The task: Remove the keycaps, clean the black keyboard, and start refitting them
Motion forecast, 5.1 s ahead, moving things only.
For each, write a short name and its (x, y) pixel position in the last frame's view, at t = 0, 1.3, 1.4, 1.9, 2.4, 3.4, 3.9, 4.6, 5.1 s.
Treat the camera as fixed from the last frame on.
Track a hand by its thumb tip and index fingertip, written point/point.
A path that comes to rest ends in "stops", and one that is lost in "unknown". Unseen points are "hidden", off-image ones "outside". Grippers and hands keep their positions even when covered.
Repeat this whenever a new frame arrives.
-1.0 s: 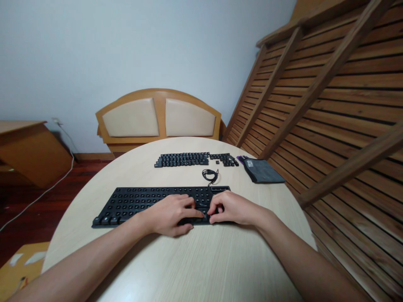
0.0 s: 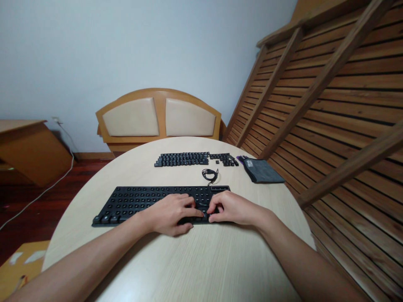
wide black keycap: (227, 164) (227, 164) (227, 164) (226, 166) (229, 174) (222, 211) (222, 213) stops
right hand: (209, 222)/(209, 217) (232, 170)/(230, 168) (232, 170)/(229, 164) (228, 168)/(225, 165) (229, 176)/(227, 175) (224, 215)/(219, 213) (226, 217)/(220, 214) (223, 219)/(217, 215) (223, 222)/(220, 217)

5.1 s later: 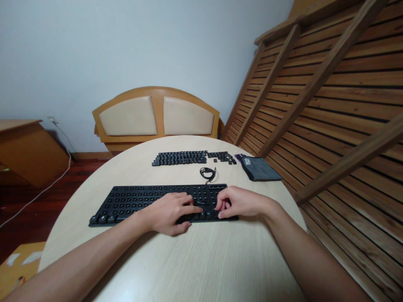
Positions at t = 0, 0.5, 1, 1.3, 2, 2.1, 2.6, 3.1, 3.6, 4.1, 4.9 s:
small black keycap: (230, 162) (230, 162) (230, 162) (230, 163) (228, 169) (227, 171) (229, 178) (226, 204) (224, 212) stops
left hand: (189, 223)/(203, 211) (188, 224)/(203, 212) (188, 224)/(203, 212) (188, 223)/(203, 211) (188, 223)/(203, 211) (188, 223)/(203, 211) (188, 224)/(202, 211) (186, 223)/(195, 211) (186, 223)/(195, 211) (187, 223)/(195, 211) (213, 245)/(224, 218)
right hand: (220, 219)/(218, 214) (219, 220)/(218, 216) (228, 177)/(227, 177) (228, 173)/(227, 163) (228, 173)/(225, 168) (228, 174)/(225, 170) (229, 180)/(227, 178) (225, 209)/(220, 207) (226, 216)/(220, 214) stops

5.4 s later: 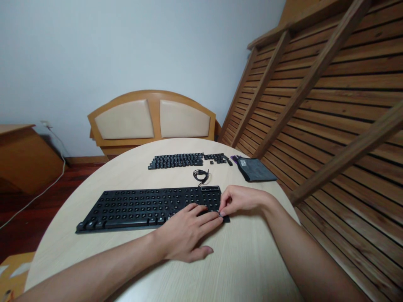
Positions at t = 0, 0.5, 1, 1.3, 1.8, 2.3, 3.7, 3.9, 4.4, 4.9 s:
long black keycap: (230, 163) (230, 163) (230, 163) (229, 162) (230, 163) (229, 168) (232, 208) (231, 212) (228, 215) (228, 215)
left hand: (213, 254)/(224, 220) (217, 254)/(223, 219) (219, 254)/(224, 220) (216, 249)/(224, 219) (215, 248)/(223, 219) (213, 246)/(223, 220) stops
right hand: (221, 217)/(221, 217) (221, 216)/(221, 216) (226, 175)/(224, 173) (227, 173)/(227, 167) (224, 170)/(227, 164) (227, 176)/(228, 173) (226, 206)/(226, 204) (225, 209)/(226, 207) (225, 211)/(227, 213) (227, 210)/(230, 210)

